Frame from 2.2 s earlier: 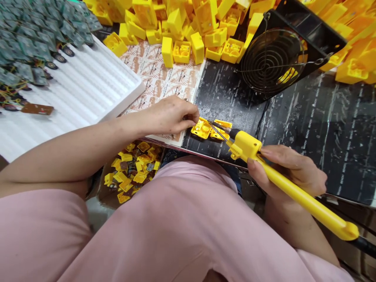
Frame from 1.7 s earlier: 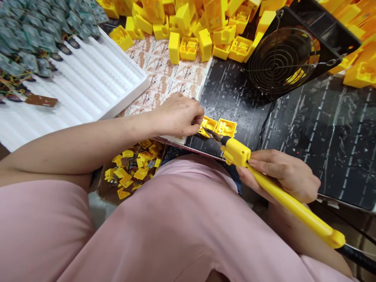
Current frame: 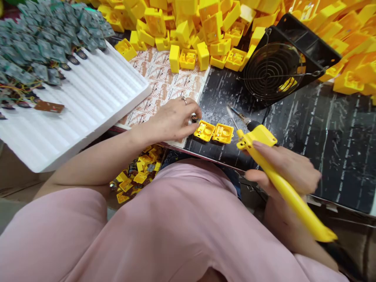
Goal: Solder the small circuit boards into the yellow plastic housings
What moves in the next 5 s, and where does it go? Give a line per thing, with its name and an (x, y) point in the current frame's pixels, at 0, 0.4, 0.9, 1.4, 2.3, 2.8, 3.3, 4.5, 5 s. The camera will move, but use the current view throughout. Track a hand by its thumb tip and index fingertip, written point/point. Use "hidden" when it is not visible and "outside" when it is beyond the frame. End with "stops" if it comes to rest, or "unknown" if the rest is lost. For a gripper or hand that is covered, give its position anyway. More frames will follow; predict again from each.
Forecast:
yellow soldering gun: (273, 174) (265, 177) (257, 179) (273, 183) (279, 179) (279, 170) (279, 162) (239, 137) (244, 133)
yellow plastic housing: (188, 60) (188, 60) (188, 60) (188, 60) (188, 60) (188, 60) (188, 60) (196, 111) (177, 99)
left hand: (198, 126)/(200, 119) (196, 125)/(194, 127) (196, 126)/(193, 128) (196, 126)/(193, 128) (196, 126)/(193, 128) (197, 126)/(193, 128) (203, 141)/(217, 122) (197, 118)/(198, 104) (201, 135)/(206, 108)

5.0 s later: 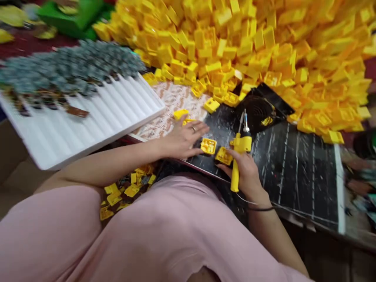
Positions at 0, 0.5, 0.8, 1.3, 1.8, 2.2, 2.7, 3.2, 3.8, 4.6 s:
yellow soldering gun: (239, 155) (245, 160) (248, 163) (238, 154) (234, 155) (233, 152) (219, 146) (223, 149) (203, 142) (234, 151)
yellow plastic housing: (224, 155) (228, 159) (230, 161) (226, 160) (226, 161) (226, 162) hidden hidden hidden hidden
yellow plastic housing: (209, 146) (208, 141) (211, 152) (215, 152) (219, 156) (218, 156) (217, 156) (216, 156) hidden hidden
yellow plastic housing: (189, 122) (191, 124) (192, 126) (191, 128) (203, 148) (210, 148) stops
yellow plastic housing: (180, 114) (180, 114) (180, 114) (176, 110) (175, 113) (185, 128) (191, 130) (195, 138) stops
brown rectangular circuit board: (77, 112) (77, 112) (77, 112) (77, 112) (77, 112) (77, 112) (77, 112) (87, 114) (79, 111) (67, 105)
small green circuit board with wires: hidden hidden hidden hidden hidden hidden hidden hidden (75, 90) (204, 152)
left hand: (203, 153)/(209, 132) (212, 152)/(210, 132) (206, 153)/(223, 139) (191, 136)/(195, 119) (198, 141)/(202, 127) (189, 133)/(188, 120) (197, 136)/(192, 126) (75, 120)/(86, 114) (60, 66)/(77, 77) (199, 148)/(201, 138)
right hand: (223, 163)/(225, 152) (222, 166)/(229, 154) (226, 168)/(234, 156) (213, 165)/(222, 149) (215, 165)/(219, 150) (215, 162)/(220, 147) (205, 155)/(206, 141) (207, 156)/(210, 140) (194, 145)/(191, 136) (210, 149)/(220, 143)

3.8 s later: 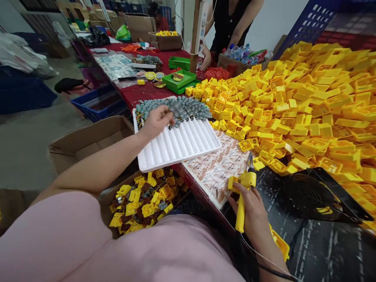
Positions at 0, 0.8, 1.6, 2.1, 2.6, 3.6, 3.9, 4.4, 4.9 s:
yellow soldering gun: (244, 194) (291, 225) (242, 184) (295, 229) (304, 248) outside outside outside outside
small green circuit board with wires: (171, 121) (249, 208) hidden hidden hidden (221, 182) (223, 185) hidden hidden
left hand: (175, 110)/(175, 114) (248, 202)/(244, 190) (220, 178)/(221, 178) (222, 183)/(223, 185) (232, 184)/(230, 185) (224, 186)/(222, 187) (223, 188)/(223, 190) stops
right hand: (232, 193)/(232, 183) (256, 207)/(273, 207) (227, 186)/(236, 175) (262, 212)/(268, 203) unknown

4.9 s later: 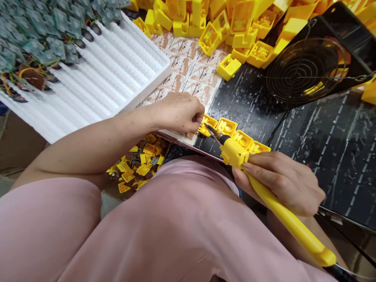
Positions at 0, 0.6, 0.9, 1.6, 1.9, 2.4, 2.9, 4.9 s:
yellow soldering gun: (266, 196) (257, 193) (271, 202) (272, 194) (279, 182) (279, 178) (264, 181) hidden
small green circuit board with wires: hidden hidden hidden hidden (187, 130) (190, 123) (193, 116) (183, 122)
left hand: (192, 126)/(192, 127) (192, 126)/(192, 126) (194, 126)/(192, 126) (193, 125)/(194, 120) (197, 116)/(197, 119) (197, 118)/(199, 121) (196, 119)/(197, 120) (105, 65)/(102, 57)
right hand: (236, 166)/(242, 169) (227, 168)/(232, 172) (235, 169)/(242, 174) (239, 165)/(244, 165) (246, 157)/(263, 152) (246, 156)/(270, 146) (238, 156)/(246, 162) unknown

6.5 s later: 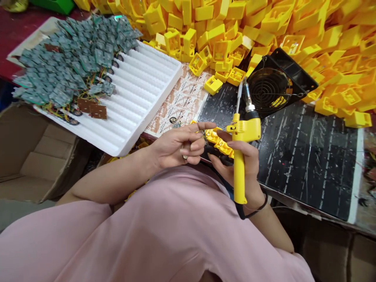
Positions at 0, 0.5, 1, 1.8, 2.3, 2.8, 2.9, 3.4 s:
yellow soldering gun: (241, 149) (241, 154) (297, 177) (264, 183) (266, 184) (279, 184) (280, 182) (280, 177)
small green circuit board with wires: (203, 135) (208, 146) hidden hidden hidden hidden hidden (192, 135)
left hand: (208, 138)/(220, 127) (218, 134)/(217, 132) (200, 129)/(200, 130) (202, 129)/(200, 132) (204, 129)/(201, 131) (204, 130)/(201, 134) (204, 130)/(202, 133) (200, 124)/(201, 127)
right hand: (208, 154)/(225, 144) (212, 151)/(226, 147) (282, 182)/(299, 137) (237, 163)/(245, 168) (235, 166)/(243, 169) (245, 162)/(249, 155) (247, 160)/(262, 147) (253, 158)/(282, 143)

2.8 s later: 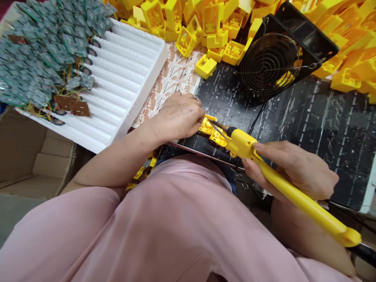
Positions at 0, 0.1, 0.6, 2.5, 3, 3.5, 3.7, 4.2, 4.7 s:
yellow soldering gun: (279, 180) (280, 179) (280, 172) hidden (244, 137) (241, 139) (237, 138) (233, 134) (224, 126)
yellow plastic housing: (238, 143) (238, 143) (238, 143) (238, 143) (234, 142) (229, 141) (225, 140) (222, 138) (215, 135)
yellow plastic housing: (219, 136) (219, 136) (219, 136) (219, 136) (221, 135) (219, 131) (214, 130) (211, 128) (205, 128)
white foam tray of circuit boards: (81, 76) (81, 76) (81, 76) (81, 76) (87, 79) (73, 76) stops
small green circuit board with wires: hidden hidden hidden hidden hidden hidden hidden outside (179, 106)
left hand: (197, 121)/(195, 126) (197, 121)/(195, 125) (191, 114)/(193, 118) (197, 134)/(203, 107) (69, 146)/(90, 129) (135, 74)/(159, 78) (101, 21)/(123, 30) outside (177, 108)/(181, 103)
right hand: (241, 155)/(245, 147) (244, 153)/(258, 138) (251, 150)/(284, 132) unknown

